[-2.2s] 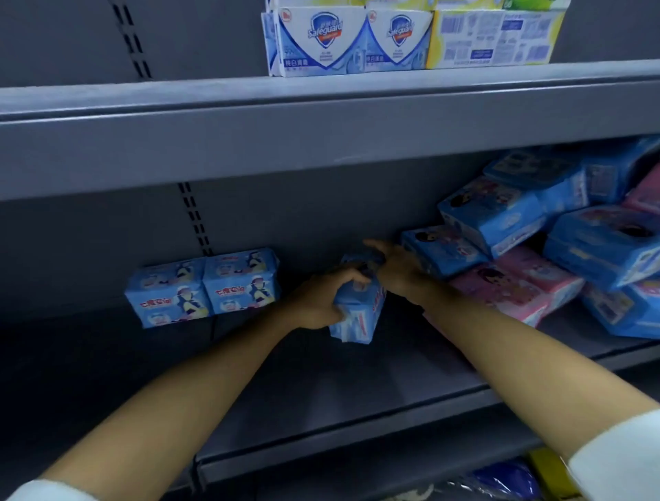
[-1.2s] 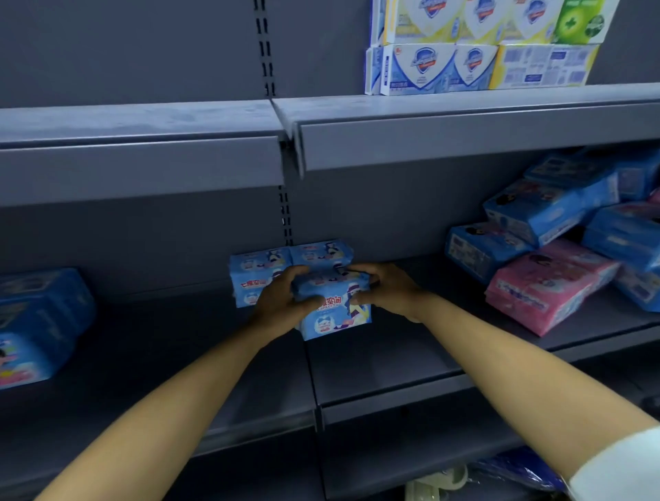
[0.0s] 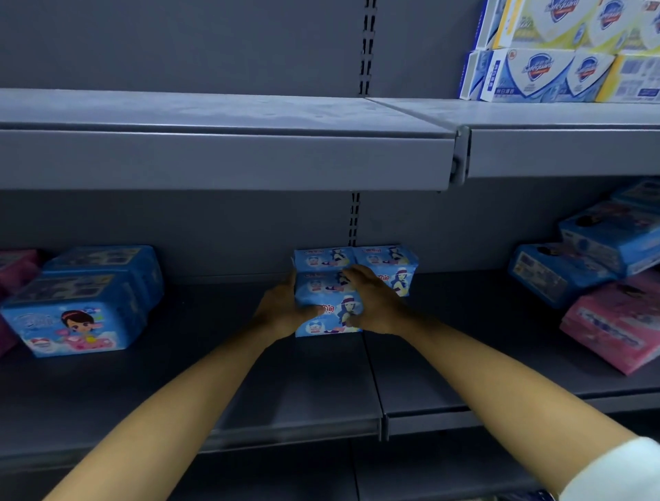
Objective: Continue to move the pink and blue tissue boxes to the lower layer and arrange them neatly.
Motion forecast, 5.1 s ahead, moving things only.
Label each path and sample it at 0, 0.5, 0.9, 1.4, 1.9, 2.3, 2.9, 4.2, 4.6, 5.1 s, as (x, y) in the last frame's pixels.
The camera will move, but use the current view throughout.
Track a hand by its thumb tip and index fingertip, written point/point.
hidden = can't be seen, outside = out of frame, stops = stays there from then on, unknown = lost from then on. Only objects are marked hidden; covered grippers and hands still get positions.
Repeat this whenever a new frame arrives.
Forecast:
blue tissue pack with cartoon girl: (613, 236) (613, 236) (613, 236) (613, 236) (613, 236) (613, 236) (613, 236) (613, 236) (606, 235) (594, 232)
left hand: (324, 307)/(309, 271) (321, 321)/(300, 265) (320, 322)/(300, 264) (316, 322)/(304, 260) (323, 320)/(317, 256) (325, 322)/(309, 259) (325, 319)/(311, 258) (543, 302)/(533, 255) (619, 300)/(604, 246) (642, 287)/(619, 229)
right hand: (346, 321)/(345, 266) (345, 320)/(341, 263) (344, 322)/(347, 255) (344, 322)/(348, 255) (340, 321)/(350, 255) (361, 314)/(391, 250) (374, 321)/(383, 257) (564, 282)/(564, 274) (634, 267)/outside (633, 241)/outside

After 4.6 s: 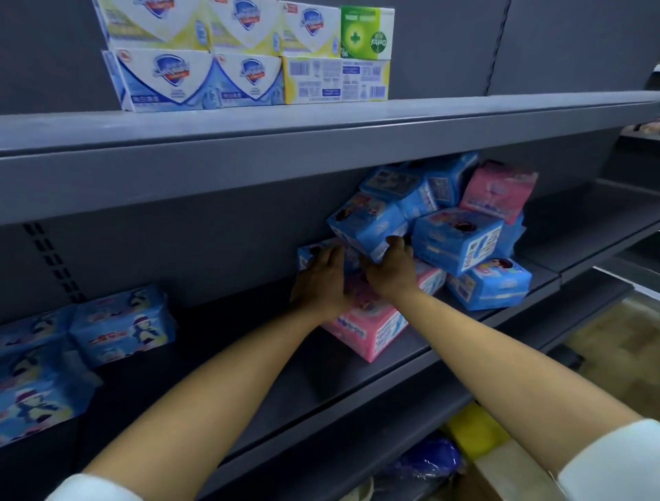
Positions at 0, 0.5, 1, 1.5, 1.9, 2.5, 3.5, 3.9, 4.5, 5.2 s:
blue tissue pack with cartoon girl: (367, 223) (365, 220) (363, 221) (355, 222) (324, 213) (263, 256) outside outside outside outside
left hand: (355, 291)/(339, 241) (379, 270)/(356, 220) (373, 274)/(355, 226) (360, 240)/(349, 242) (325, 230)/(308, 222) (253, 290)/(233, 262) outside outside unknown
right hand: (361, 257)/(389, 238) (366, 230)/(397, 232) (360, 222)/(401, 232) (362, 225)/(399, 228) (329, 239)/(351, 243) (272, 266)/(270, 245) (21, 496)/outside outside outside outside

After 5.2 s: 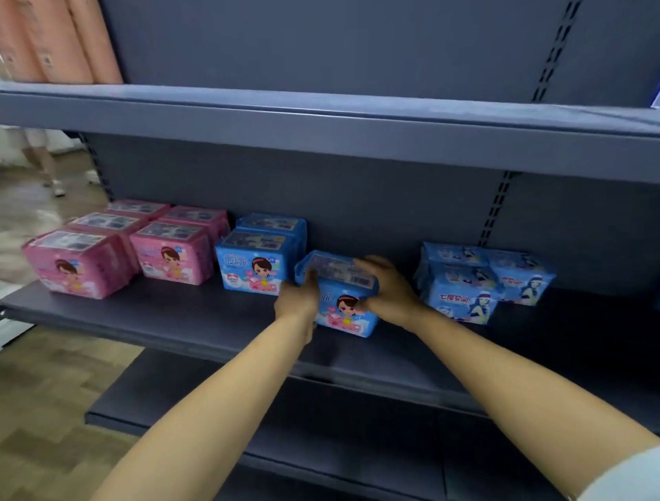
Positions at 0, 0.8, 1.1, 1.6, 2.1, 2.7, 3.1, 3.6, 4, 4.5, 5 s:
blue tissue pack with cartoon girl: (340, 293) (339, 261) (339, 257) (335, 253) (334, 251) stops
left hand: (312, 264)/(301, 280) (325, 269)/(313, 258) (316, 245)/(315, 242) (298, 236)/(296, 238) (304, 241)/(311, 222) (310, 241)/(312, 223) (310, 240)/(313, 222) (311, 240)/(312, 223) (310, 239)/(313, 223) (326, 231)/(328, 223) (409, 266)/(411, 240)
right hand: (353, 308)/(356, 261) (357, 268)/(352, 239) (352, 264)/(351, 236) (350, 257)/(357, 229) (340, 255)/(360, 225) (341, 259)/(359, 224) (344, 260)/(359, 224) (344, 261)/(359, 223) (344, 261)/(360, 222) (349, 260)/(365, 224) (410, 269)/(417, 235)

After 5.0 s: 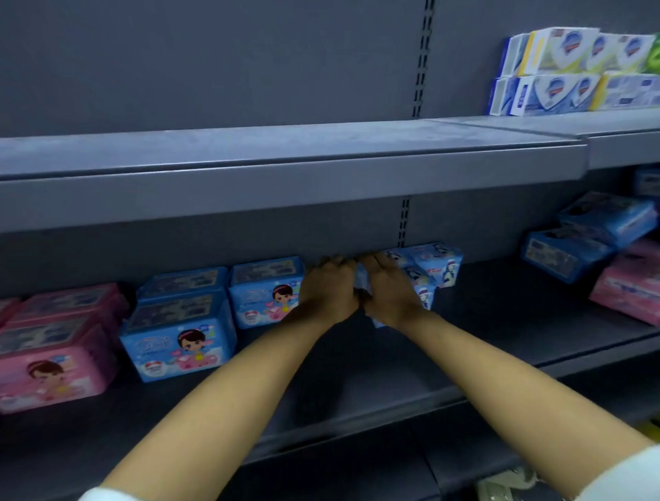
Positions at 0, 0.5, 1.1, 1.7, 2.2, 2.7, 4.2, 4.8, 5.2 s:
pink tissue pack with cartoon girl: (631, 287) (631, 287) (644, 283) (618, 294) (609, 297) (610, 295) (486, 339) (355, 383) (283, 396)
left hand: (360, 287)/(351, 260) (509, 321)/(508, 299) (627, 307)/(579, 284) (627, 272)/(591, 278) (624, 269)/(615, 287) outside/(618, 276) (515, 356)/(456, 301) (350, 426)/(321, 363) (261, 438)/(230, 399)
right hand: (360, 290)/(356, 254) (520, 322)/(512, 291) (653, 306)/(652, 289) outside (659, 266)/outside outside (545, 342)/(521, 297) (394, 407)/(388, 331) (310, 422)/(304, 342)

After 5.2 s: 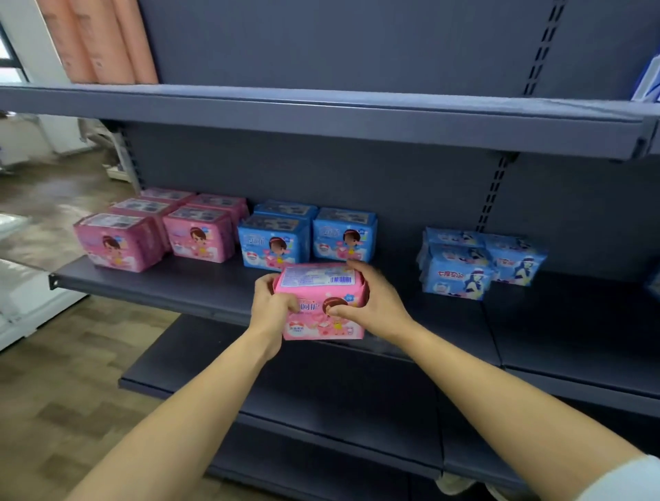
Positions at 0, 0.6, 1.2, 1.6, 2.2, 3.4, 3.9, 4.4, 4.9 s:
pink tissue pack with cartoon girl: (321, 302) (264, 276) (201, 266) (185, 258) (180, 253) (183, 253) (182, 252) (181, 251) (170, 250)
left hand: (294, 311)/(284, 281) (245, 277)/(238, 247) (178, 269)/(171, 246) (167, 262)/(156, 258) (156, 260)/(148, 256) (176, 255)/(193, 213) (177, 253)/(190, 212) (185, 254)/(193, 211) (235, 274)/(257, 234)
right hand: (328, 313)/(344, 264) (271, 282)/(284, 244) (195, 269)/(225, 234) (175, 258)/(208, 228) (167, 254)/(203, 224) (178, 258)/(208, 216) (176, 257)/(204, 214) (186, 259)/(219, 220) (241, 276)/(258, 251)

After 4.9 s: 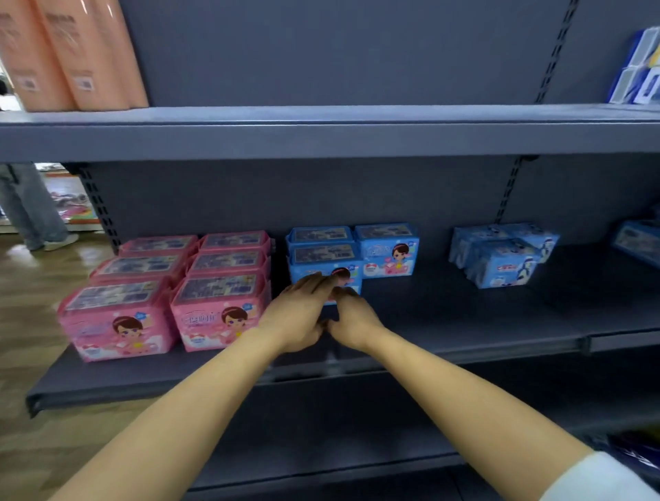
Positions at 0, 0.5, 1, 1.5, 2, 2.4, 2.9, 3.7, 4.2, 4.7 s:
blue tissue pack with cartoon girl: (639, 241) (639, 241) (639, 241) (639, 241) (639, 241) (639, 241) (651, 248) (604, 252) (601, 263) (596, 271)
left hand: (326, 320)/(338, 269) (438, 311)/(439, 273) (540, 313)/(534, 297) (632, 317)/(628, 290) (656, 286)/(658, 257) outside outside (642, 229)/(600, 236) (639, 258)/(630, 238) (633, 280)/(595, 251)
right hand: (324, 320)/(326, 287) (436, 310)/(435, 285) (553, 310)/(551, 293) (646, 317)/(639, 302) outside outside outside outside/(655, 264) outside/(658, 241) outside

